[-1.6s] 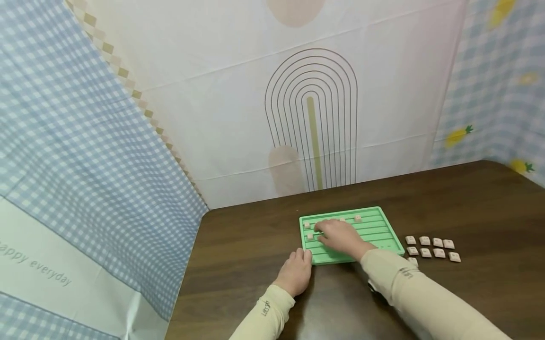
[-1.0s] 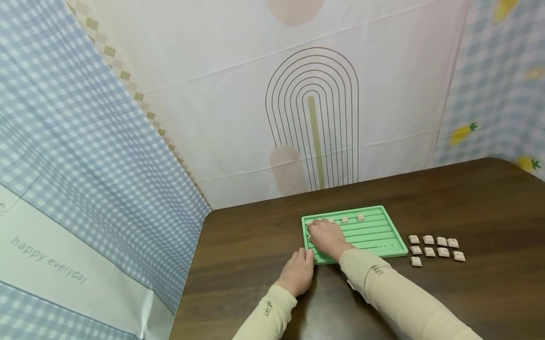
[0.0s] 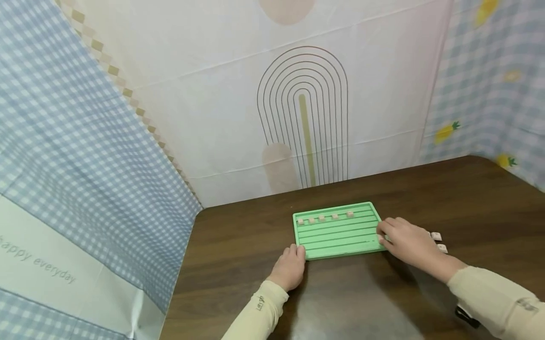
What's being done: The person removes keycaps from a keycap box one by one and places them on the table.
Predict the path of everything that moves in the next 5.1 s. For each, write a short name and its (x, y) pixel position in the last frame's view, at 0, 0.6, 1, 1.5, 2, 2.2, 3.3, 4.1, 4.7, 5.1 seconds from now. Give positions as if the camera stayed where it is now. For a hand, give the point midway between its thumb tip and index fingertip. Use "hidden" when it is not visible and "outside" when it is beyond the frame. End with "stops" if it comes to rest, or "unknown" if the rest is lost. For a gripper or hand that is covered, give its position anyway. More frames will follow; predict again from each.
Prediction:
pale pink keycap: (381, 238) (411, 255) (414, 258) stops
pale pink keycap: (350, 213) (350, 213) (350, 213) (350, 213) (350, 213) (348, 215) (376, 208) (394, 221) stops
right hand: (379, 239) (411, 255) (413, 257) (394, 231) (352, 215) (349, 215) (377, 211) (393, 221) (361, 212) (335, 215)

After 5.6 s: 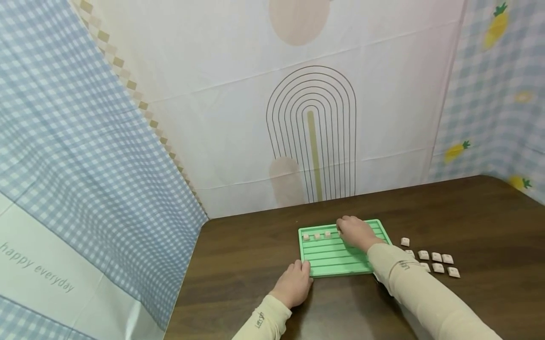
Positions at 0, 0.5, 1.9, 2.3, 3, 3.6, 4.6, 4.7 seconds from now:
pale pink keycap: (340, 231) (350, 223) (419, 242) stops
pale pink keycap: (328, 233) (328, 233) (328, 233) (328, 233) (328, 233) (324, 234) (400, 217) (409, 222)
right hand: (341, 232) (351, 224) (418, 241) (403, 227) (328, 228) (325, 235) (397, 221) (406, 227)

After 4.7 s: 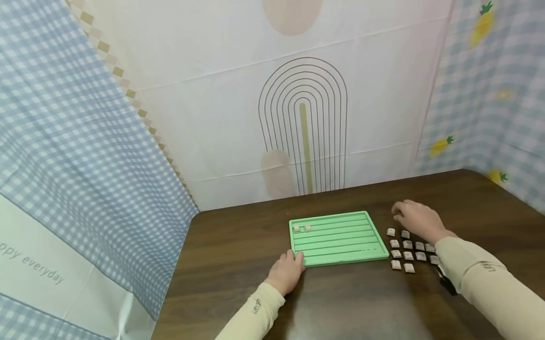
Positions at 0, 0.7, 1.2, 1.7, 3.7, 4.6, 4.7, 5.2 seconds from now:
pale pink keycap: (396, 212) (400, 226) stops
pale pink keycap: (308, 228) (308, 228) (308, 228) (308, 228) (409, 227) stops
right hand: (393, 218) (397, 227) (383, 221) (322, 223) (410, 224) unknown

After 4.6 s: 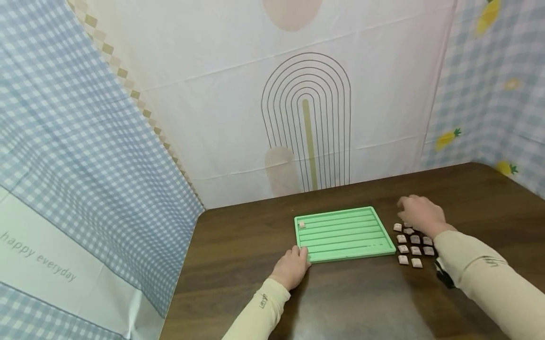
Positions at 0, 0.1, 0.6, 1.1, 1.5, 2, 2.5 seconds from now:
pale pink keycap: (301, 224) (301, 224) (301, 224) (301, 225) (302, 224) (339, 210) hidden

